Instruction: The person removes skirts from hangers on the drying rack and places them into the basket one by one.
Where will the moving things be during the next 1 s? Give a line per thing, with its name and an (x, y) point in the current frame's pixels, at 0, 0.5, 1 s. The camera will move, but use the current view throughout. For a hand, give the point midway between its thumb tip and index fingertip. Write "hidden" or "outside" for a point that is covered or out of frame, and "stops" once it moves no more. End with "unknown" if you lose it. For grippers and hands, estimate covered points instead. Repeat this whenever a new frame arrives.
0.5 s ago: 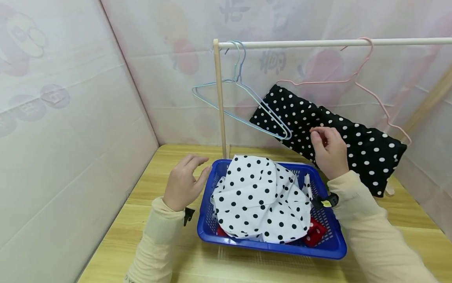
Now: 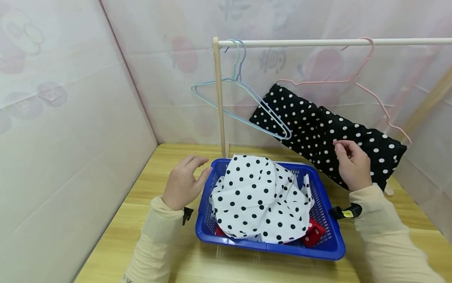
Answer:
left hand: (211, 166) (212, 168) (219, 177)
right hand: (343, 144) (391, 134) (410, 129)

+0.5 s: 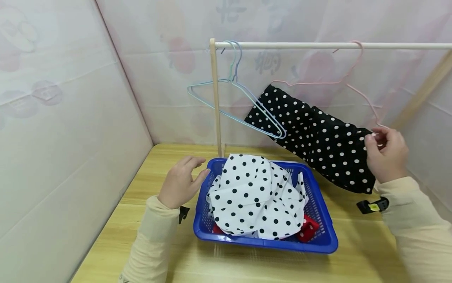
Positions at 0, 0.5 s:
left hand: (209, 167) (216, 176)
right hand: (379, 132) (397, 127)

